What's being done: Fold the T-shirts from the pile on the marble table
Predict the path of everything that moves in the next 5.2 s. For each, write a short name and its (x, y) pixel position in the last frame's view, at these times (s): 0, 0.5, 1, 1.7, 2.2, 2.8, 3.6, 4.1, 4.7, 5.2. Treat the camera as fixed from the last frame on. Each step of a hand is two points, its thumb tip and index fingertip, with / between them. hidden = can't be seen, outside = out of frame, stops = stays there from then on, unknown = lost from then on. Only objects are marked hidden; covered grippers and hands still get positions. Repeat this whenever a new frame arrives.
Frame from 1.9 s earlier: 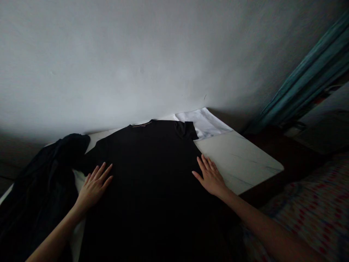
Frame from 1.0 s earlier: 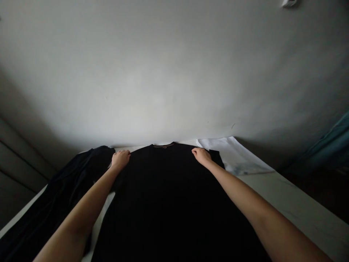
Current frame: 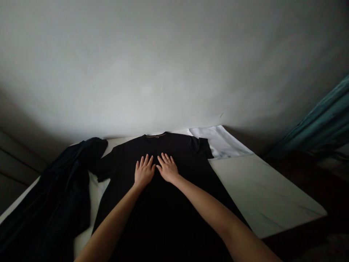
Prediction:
black T-shirt: (162, 194) (162, 194) (162, 194) (162, 194) (162, 194) (162, 194) (162, 194) (162, 194) (168, 181) (169, 187)
left hand: (154, 166)/(153, 157) (147, 180)/(145, 169) (111, 236)/(117, 213) unknown
right hand: (157, 165)/(158, 157) (174, 181)/(176, 169) (213, 216)/(214, 193) (211, 216)/(209, 195) (210, 196)/(207, 179) (183, 165)/(184, 155) (177, 142)/(178, 136) (176, 142)/(178, 136) (123, 149)/(122, 152) (103, 161)/(95, 159)

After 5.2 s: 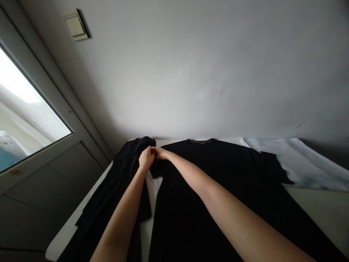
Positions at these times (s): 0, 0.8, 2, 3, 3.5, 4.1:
black T-shirt: (213, 200) (220, 209) (217, 185) (221, 189) stops
left hand: (153, 153)/(154, 152) (170, 181)/(172, 175) (181, 144)/(182, 143) (181, 144)/(182, 142) (182, 144)/(184, 143) (181, 150)/(183, 144)
right hand: (155, 157)/(149, 155) (196, 153)/(192, 154) (203, 155)/(202, 157) (210, 154)/(208, 156) (210, 157)/(206, 159) (184, 152)/(181, 147)

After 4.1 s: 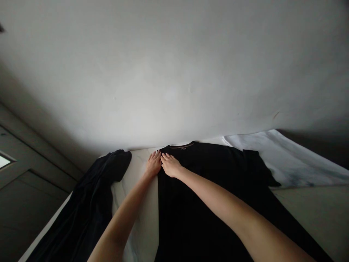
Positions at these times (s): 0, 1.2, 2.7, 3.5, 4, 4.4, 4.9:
black T-shirt: (208, 202) (216, 224) (221, 233) (221, 233) (231, 253) (233, 257) (237, 261)
left hand: (161, 160)/(163, 152) (176, 161)/(174, 153) (176, 161)/(175, 152) (175, 160)/(171, 152) (165, 211)/(165, 208) outside outside
right hand: (162, 164)/(159, 157) (194, 166)/(198, 167) (178, 173)/(180, 162) (189, 177)/(191, 167) (175, 197)/(171, 196) (180, 194)/(175, 197) (182, 208)/(176, 203)

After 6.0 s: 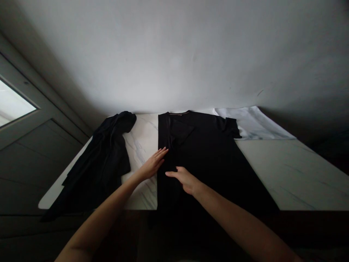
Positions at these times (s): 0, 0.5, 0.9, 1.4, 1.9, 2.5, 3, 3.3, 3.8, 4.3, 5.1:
left hand: (164, 161)/(170, 151) (168, 143)/(173, 139) (169, 143)/(175, 141) (173, 150)/(177, 141) (173, 159)/(171, 145) (177, 155)/(174, 147) (177, 152)/(176, 142) (176, 155)/(176, 145) (173, 155)/(177, 159) (168, 126)/(165, 121) (166, 121)/(165, 116)

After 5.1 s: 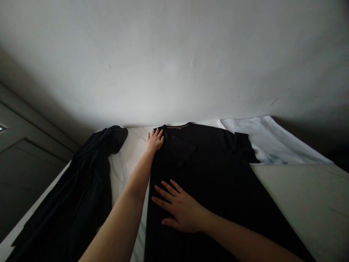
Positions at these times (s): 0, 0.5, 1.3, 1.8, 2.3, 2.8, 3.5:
black T-shirt: (202, 191) (202, 191) (202, 191) (211, 200) (212, 204) (209, 199) (210, 215)
left hand: (163, 136)/(162, 130) (167, 159)/(167, 149) (162, 259)/(174, 238) outside outside outside (160, 195)/(165, 181)
right hand: (161, 226)/(151, 199) (162, 223)/(152, 200) outside outside outside (162, 252)/(160, 216) outside

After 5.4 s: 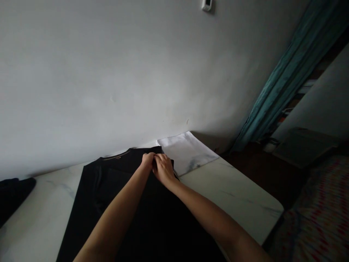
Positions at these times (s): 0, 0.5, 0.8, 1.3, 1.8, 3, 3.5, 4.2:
black T-shirt: (131, 211) (132, 220) (129, 225) (123, 229) (124, 228) (123, 203) (128, 205) (124, 206)
left hand: (158, 150)/(156, 152) (148, 151)/(146, 152) (136, 154)/(135, 154) (117, 169)/(115, 168) (114, 170)/(113, 169) (116, 174)/(113, 172) (108, 176)/(106, 174) (105, 179)/(104, 177)
right hand: (154, 165)/(153, 157) (177, 194)/(177, 190) (171, 204)/(166, 196) (150, 216)/(144, 207) (131, 205)/(134, 200) unknown

